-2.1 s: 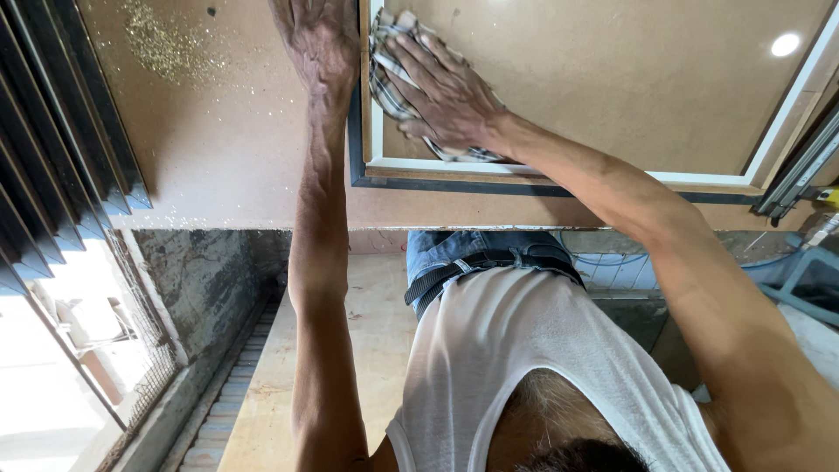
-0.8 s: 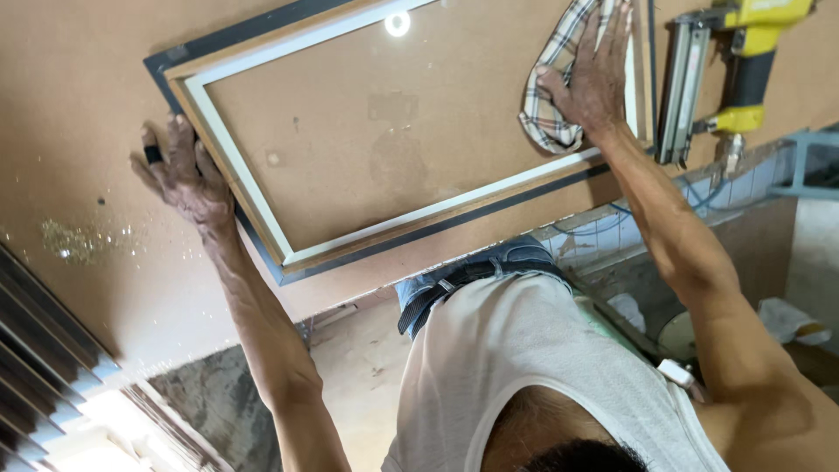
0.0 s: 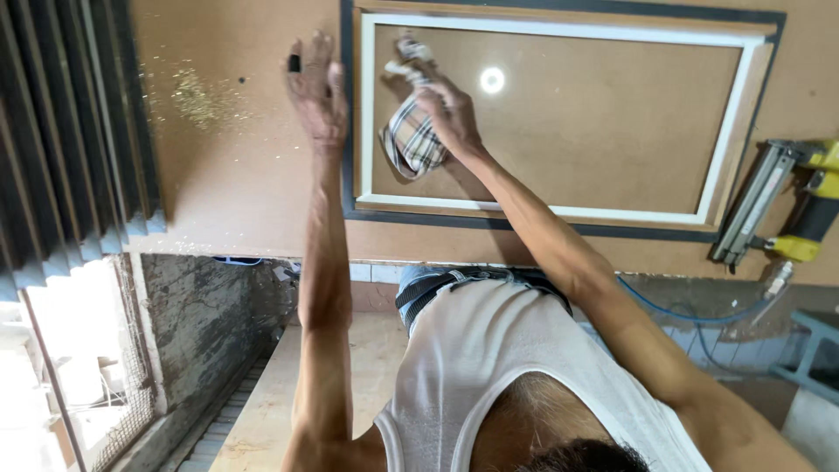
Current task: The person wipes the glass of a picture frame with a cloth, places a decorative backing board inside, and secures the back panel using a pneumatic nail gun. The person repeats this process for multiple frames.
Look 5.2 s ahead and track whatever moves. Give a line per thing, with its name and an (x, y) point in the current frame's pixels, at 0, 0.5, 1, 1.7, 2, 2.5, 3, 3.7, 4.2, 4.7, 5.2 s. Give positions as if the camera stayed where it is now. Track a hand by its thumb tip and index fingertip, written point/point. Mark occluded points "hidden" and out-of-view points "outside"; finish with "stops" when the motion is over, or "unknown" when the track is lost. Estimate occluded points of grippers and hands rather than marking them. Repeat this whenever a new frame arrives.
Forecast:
plaid cloth: (414, 118) (303, 64) (192, 19) stops
left hand: (342, 54)/(331, 25) (269, 51)/(280, 22) (536, 196)/(546, 177) (541, 356)/(548, 355) (541, 355)/(549, 352) (518, 339)/(528, 337) (512, 332)/(522, 330) (500, 327)/(512, 330) (486, 317)/(500, 314) (486, 313)/(498, 310) (502, 319)/(517, 315)
right hand: (418, 94)/(414, 67) (516, 188)/(512, 169) (543, 311)/(544, 304) (485, 425)/(488, 442) (483, 424)/(494, 447) (496, 431)/(488, 433) (498, 406)/(489, 408) (498, 421)/(523, 446) (499, 438)/(522, 447) (501, 434)/(519, 451) (487, 400)/(488, 401)

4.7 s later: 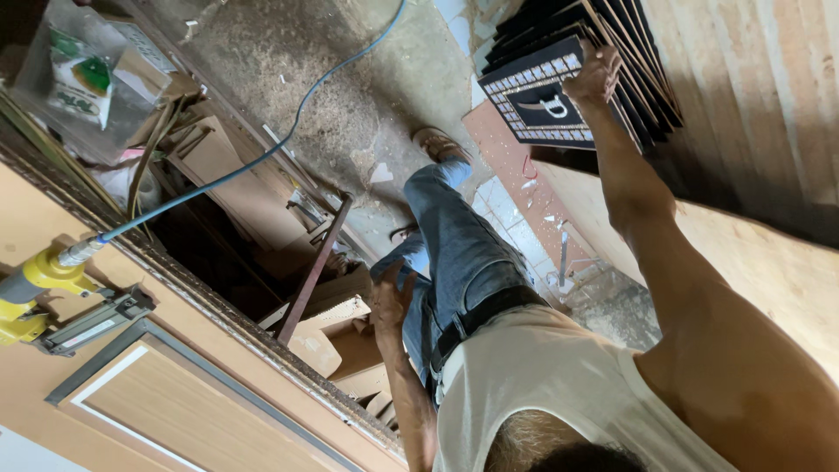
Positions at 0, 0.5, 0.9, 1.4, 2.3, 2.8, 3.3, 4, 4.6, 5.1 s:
decorative backing board with sword emblem: (544, 102) (521, 123) (503, 93) outside (279, 363) (243, 402) (239, 433) (286, 421) (259, 397) (257, 401)
left hand: (411, 272)/(400, 261) (405, 249)/(391, 234) (404, 233)/(390, 219) (121, 273)/(76, 228) outside unknown
right hand: (565, 81)/(583, 18) (531, 124)/(536, 109) (532, 63)/(531, 63) outside (330, 230)/(293, 177) (255, 295)/(200, 245) (133, 338)/(100, 326) (137, 339)/(105, 335) (151, 306)/(99, 300) (150, 295)/(98, 293)

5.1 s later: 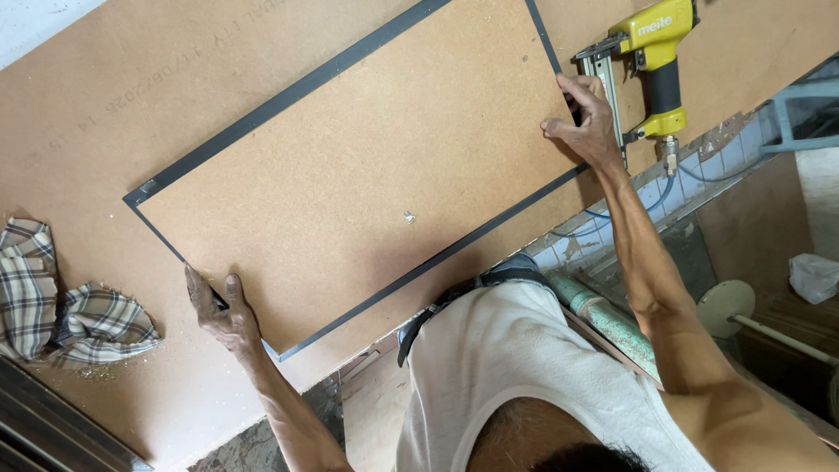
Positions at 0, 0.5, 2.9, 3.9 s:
black-backed picture frame with glass: (361, 164) (370, 164) (373, 175) (380, 159)
decorative backing board with sword emblem: (361, 168) (381, 170) (374, 181) (380, 161)
yellow pneumatic nail gun: (642, 76) (642, 76) (642, 76) (673, 88)
left hand: (235, 273)/(193, 268) (182, 202)/(152, 187) (308, 320)/(244, 320) (533, 63)/(519, 42)
right hand: (540, 128)/(558, 79) (577, 176)/(582, 136) (543, 94)/(546, 87) (665, 121)/(659, 98)

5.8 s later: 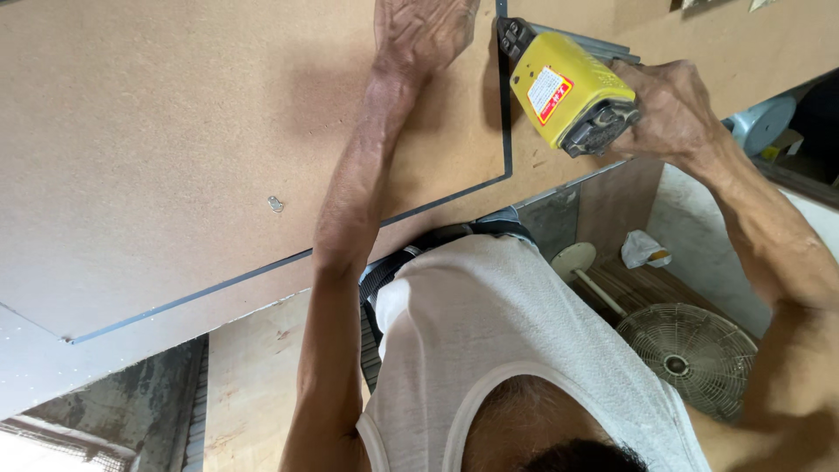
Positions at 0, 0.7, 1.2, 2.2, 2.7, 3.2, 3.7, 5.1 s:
black-backed picture frame with glass: (236, 131) (236, 131) (192, 150) (188, 143) (196, 137) (190, 144) (185, 146) (109, 170)
decorative backing board with sword emblem: (236, 131) (236, 131) (193, 153) (195, 147) (202, 142) (197, 148) (191, 151) (114, 175)
yellow pneumatic nail gun: (577, 92) (574, 79) (590, 130) (557, 3) (540, 10) (347, 30) (344, 18) outside
left hand: (462, 14)/outside (466, 3)/outside outside (53, 11)/(26, 12) (62, 16)/(33, 11) (48, 12)/(24, 14) (52, 3)/(26, 1) outside
right hand: (598, 122)/(602, 75) (613, 113)/(611, 68) (564, 177)/(572, 153) (556, 30)/outside (543, 35)/outside (372, 84)/(353, 24) (363, 71)/(356, 21) outside

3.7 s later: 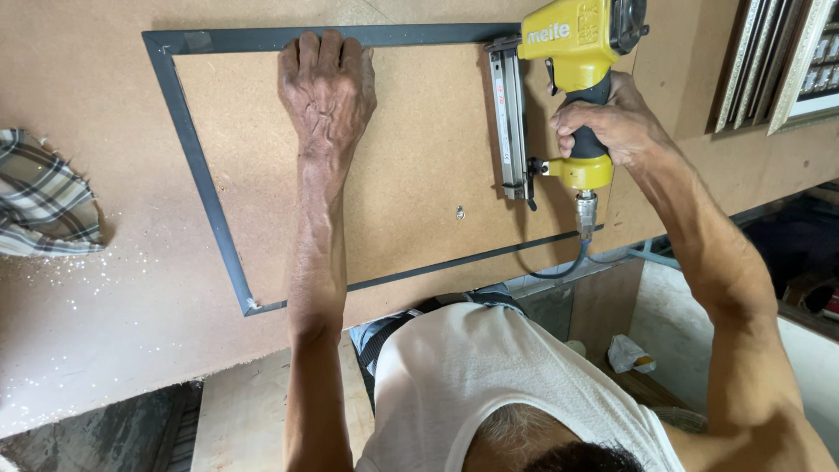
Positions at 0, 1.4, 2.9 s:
black-backed picture frame with glass: (393, 160) (393, 151) (410, 146)
decorative backing board with sword emblem: (396, 164) (393, 156) (414, 151)
yellow pneumatic nail gun: (570, 89) (367, 74) (650, 158)
left hand: (362, 54)/(348, 50) (306, 88)/(238, 28) (529, 169)/(522, 197)
right hand: (559, 123)/(558, 95) (375, 128)/(361, 89) (651, 189)/(646, 184)

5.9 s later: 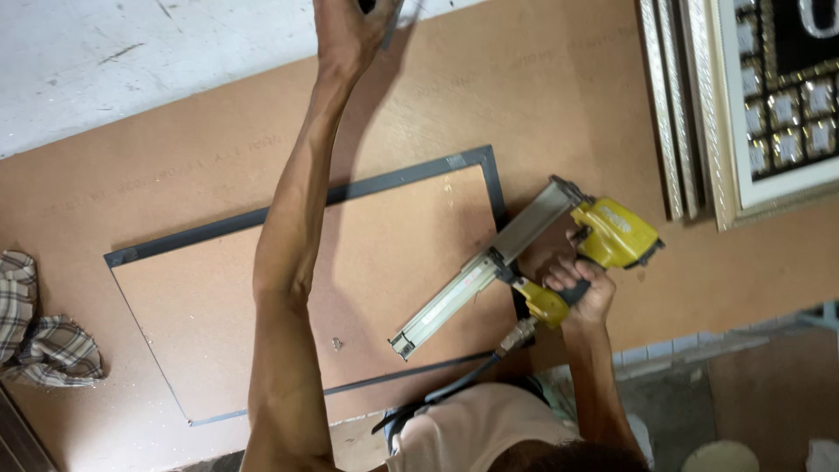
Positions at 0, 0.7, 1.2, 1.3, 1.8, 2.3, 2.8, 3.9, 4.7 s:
black-backed picture frame with glass: (321, 288) (321, 288) (321, 288) (321, 288) (321, 288) (321, 288) (330, 243) (298, 297) (272, 302)
decorative backing board with sword emblem: (325, 294) (325, 294) (325, 294) (325, 294) (325, 294) (325, 294) (329, 246) (293, 300) (269, 304)
yellow pneumatic nail gun: (564, 256) (536, 355) (497, 388) (494, 396) (545, 391) (550, 385) (678, 395) (234, 350) (158, 312)
right hand: (581, 266)/(570, 234) (527, 377)/(530, 331) (486, 406)/(486, 363) (483, 417)/(483, 373) (557, 408)/(557, 408) (551, 421)/(539, 364) (649, 408)/(671, 380) (251, 390)/(238, 352) (182, 351)/(169, 317)

